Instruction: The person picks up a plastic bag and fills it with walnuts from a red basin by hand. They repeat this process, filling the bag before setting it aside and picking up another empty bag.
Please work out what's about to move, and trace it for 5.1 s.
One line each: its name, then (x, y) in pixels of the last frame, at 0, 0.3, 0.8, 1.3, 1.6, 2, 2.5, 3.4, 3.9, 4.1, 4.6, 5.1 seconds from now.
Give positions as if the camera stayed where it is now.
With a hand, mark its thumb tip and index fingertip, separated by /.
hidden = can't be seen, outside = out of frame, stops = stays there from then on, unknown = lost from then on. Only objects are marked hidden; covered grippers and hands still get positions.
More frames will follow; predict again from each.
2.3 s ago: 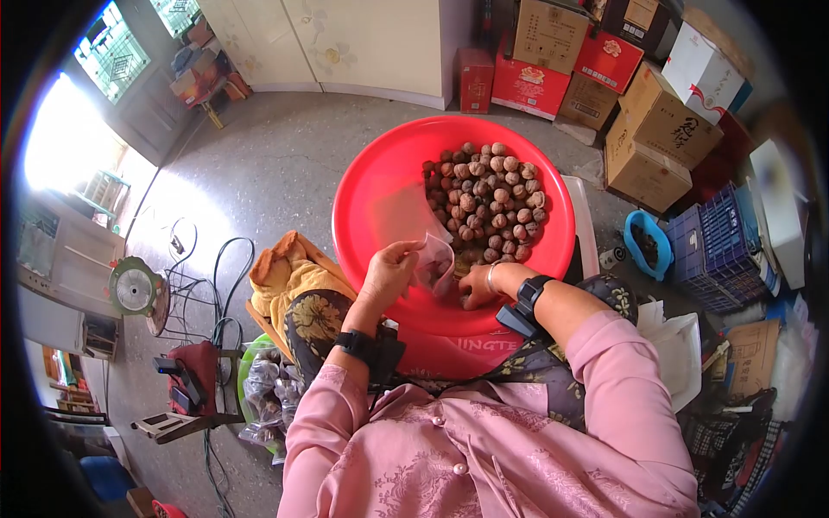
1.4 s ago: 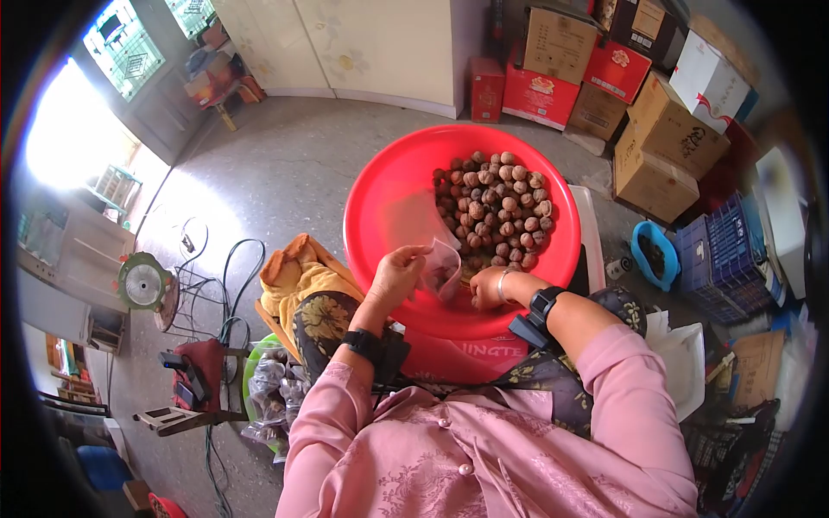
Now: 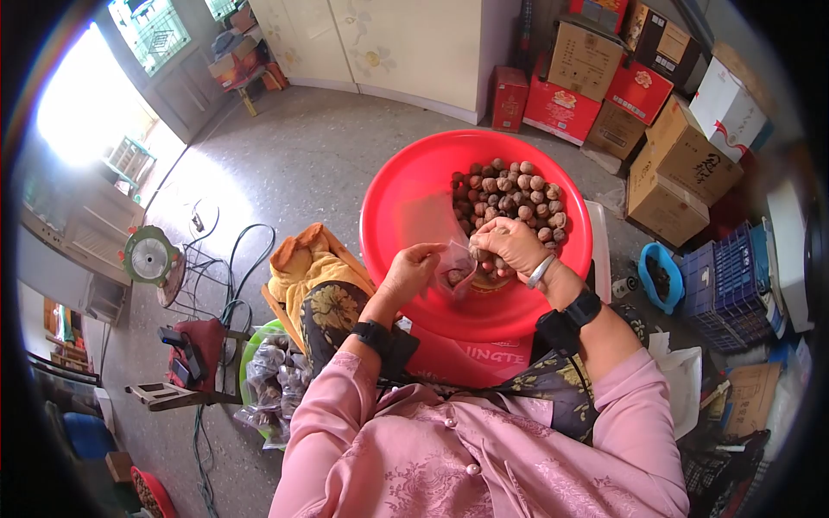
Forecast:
handful of walnuts: (490, 262) (489, 264) (480, 265) (476, 269) (467, 268) (472, 267) (466, 271) hidden hidden hidden hidden hidden
right hand: (477, 237)/(479, 237) (470, 242)/(475, 241) (468, 245)/(473, 248) (462, 249)/(471, 254) (462, 250)/(470, 254) (465, 243)/(471, 251) (463, 246)/(468, 248) (492, 286)/(482, 268) (497, 307)/(489, 294) (488, 318)/(492, 308) (483, 319)/(489, 305) (476, 271)/(484, 259)

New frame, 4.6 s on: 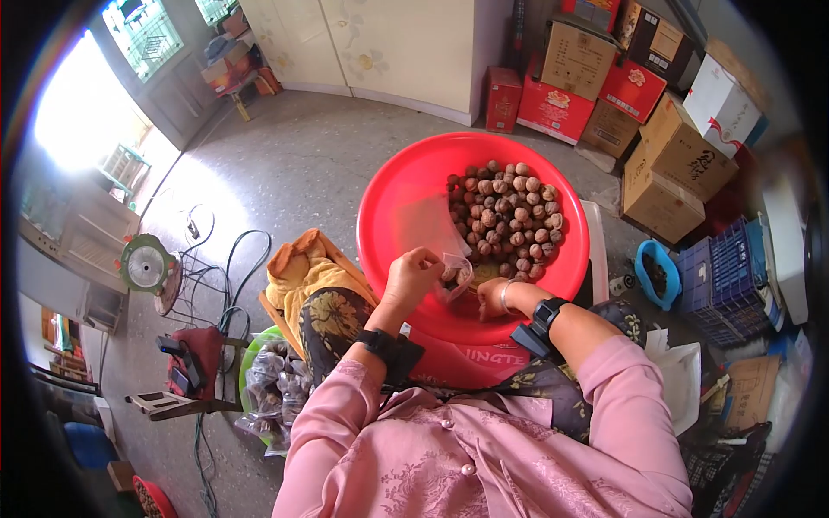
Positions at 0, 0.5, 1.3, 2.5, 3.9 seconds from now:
handful of walnuts: hidden (491, 253) (478, 257) (468, 250) hidden
right hand: (482, 321)/(487, 307) (474, 275)/(481, 262) (462, 251)/(473, 253) (458, 260)/(461, 251) (516, 285)/(507, 278)

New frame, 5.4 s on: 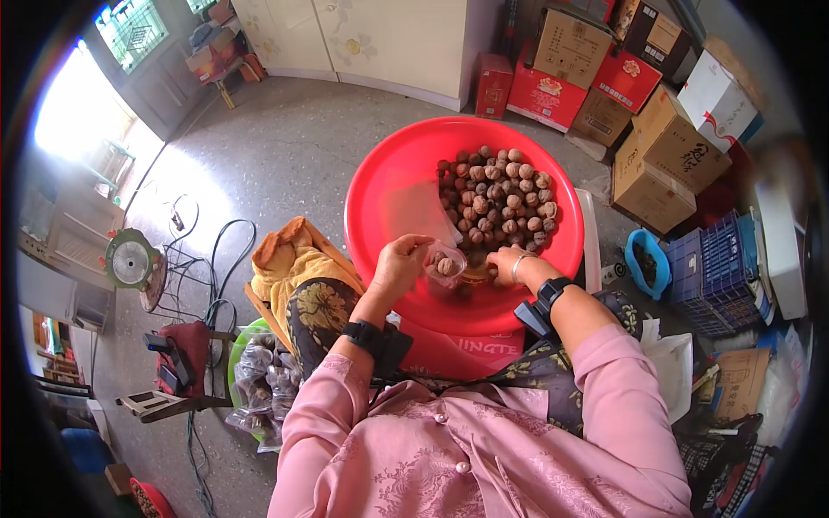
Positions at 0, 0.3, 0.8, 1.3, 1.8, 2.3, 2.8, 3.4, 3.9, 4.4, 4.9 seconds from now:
handful of walnuts: hidden hidden hidden hidden (473, 240) (452, 245) (462, 243) hidden hidden hidden hidden
right hand: (497, 283)/(491, 268) (499, 290)/(492, 281) (474, 311)/(490, 295) (460, 263)/(485, 271) (454, 248)/(460, 241) (446, 242)/(455, 248) (450, 247)/(456, 247) (456, 269)/(464, 275) (467, 242)/(469, 251) (475, 305)/(473, 297) (458, 253)/(456, 236)

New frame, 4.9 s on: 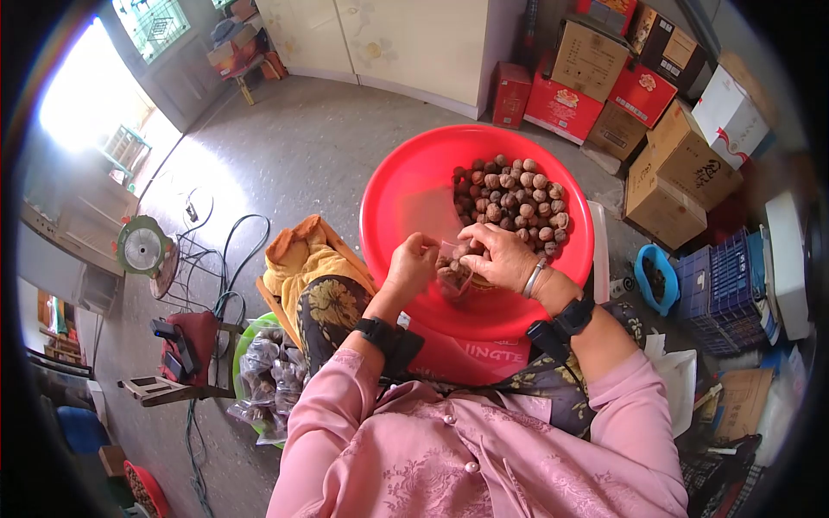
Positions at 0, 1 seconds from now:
right hand: (469, 258)/(469, 241) (487, 273)/(486, 272)

